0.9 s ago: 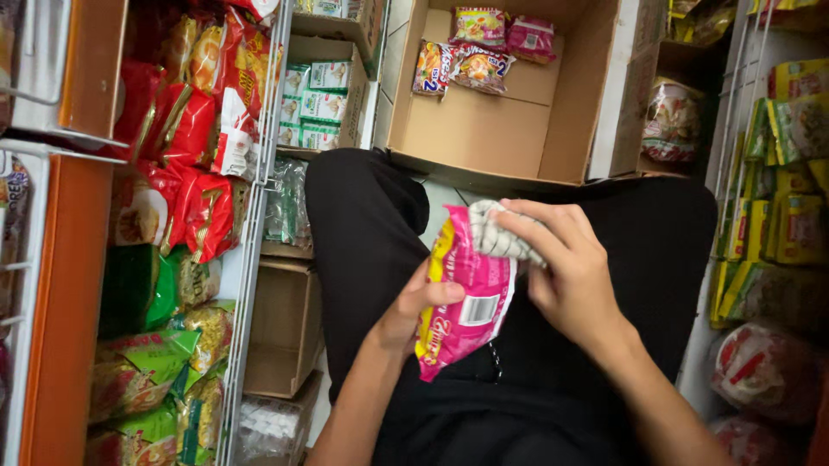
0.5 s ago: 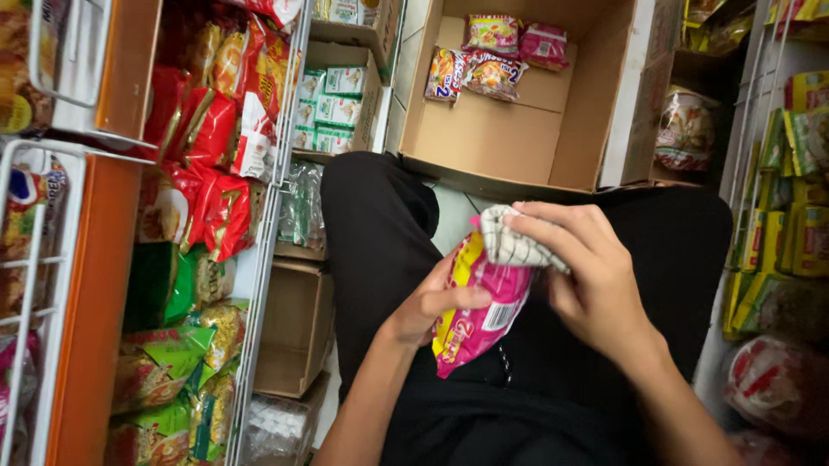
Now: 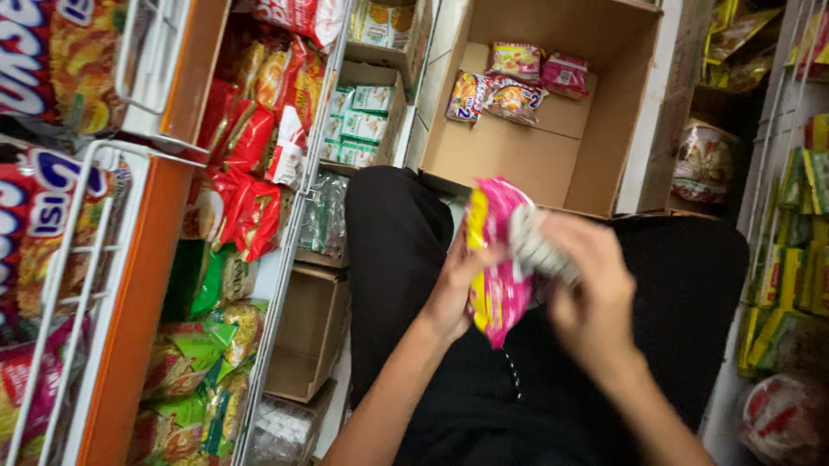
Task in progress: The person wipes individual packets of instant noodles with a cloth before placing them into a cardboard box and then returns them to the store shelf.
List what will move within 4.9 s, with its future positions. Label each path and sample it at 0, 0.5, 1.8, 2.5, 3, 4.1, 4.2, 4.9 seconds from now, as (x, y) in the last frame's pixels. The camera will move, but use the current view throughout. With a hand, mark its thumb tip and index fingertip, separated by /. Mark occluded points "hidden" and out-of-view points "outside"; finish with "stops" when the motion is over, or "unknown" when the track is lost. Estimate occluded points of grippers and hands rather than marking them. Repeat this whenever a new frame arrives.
pink and yellow Sarimi noodle packet: (499, 263) (491, 257) (461, 231) (444, 223) (430, 232) (328, 261) (336, 270) (241, 376)
white checkered cloth: (540, 246) (560, 239) (511, 322) (504, 272) (466, 230) (446, 239) (437, 227) (438, 296)
left hand: (496, 249)/(504, 217) (469, 236)/(503, 219) (422, 215)/(462, 195) (420, 227)/(414, 186) (395, 222)/(417, 190) (278, 288)/(310, 230) (291, 297)/(316, 239) (313, 396)/(122, 350)
right hand: (566, 272)/(550, 228) (571, 251)/(561, 215) (514, 281)/(500, 236) (504, 275)/(500, 240) (475, 248)/(465, 212) (453, 235)/(438, 208) (436, 217)/(427, 191) (429, 255)/(394, 246)

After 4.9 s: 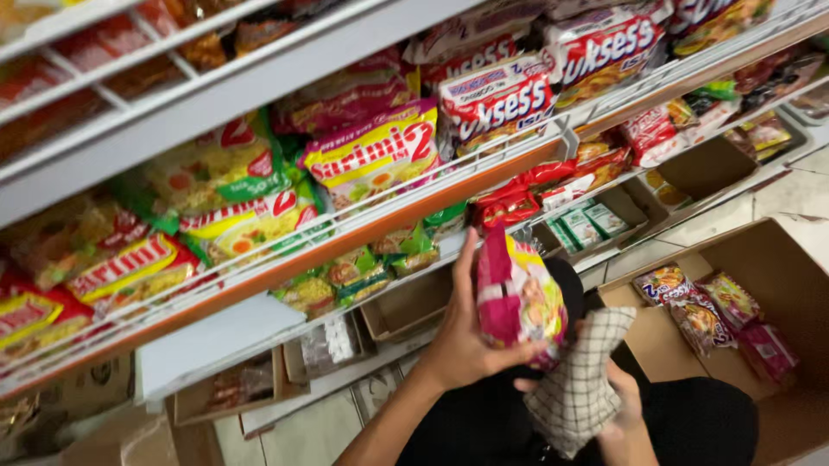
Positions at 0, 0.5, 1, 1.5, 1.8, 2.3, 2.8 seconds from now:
pink and yellow Sarimi noodle packet: (521, 298) (516, 281) (456, 268) (385, 183) (371, 99) (379, 99) (372, 81)
white checkered cloth: (579, 382) (566, 347) (532, 338) (539, 320) (525, 302) (544, 291) (540, 290)
left hand: (548, 348)/(476, 226) (503, 333)/(448, 221) (444, 320)/(434, 225) (391, 233)/(339, 165) (368, 157)/(341, 90) (427, 121)/(409, 63) (415, 119)/(393, 55)
right hand: (604, 349)/(577, 320) (577, 339)/(564, 295) (543, 332)/(519, 290) (551, 313)/(518, 266) (532, 292)/(520, 263) (553, 281)/(548, 251) (551, 279)/(545, 250)

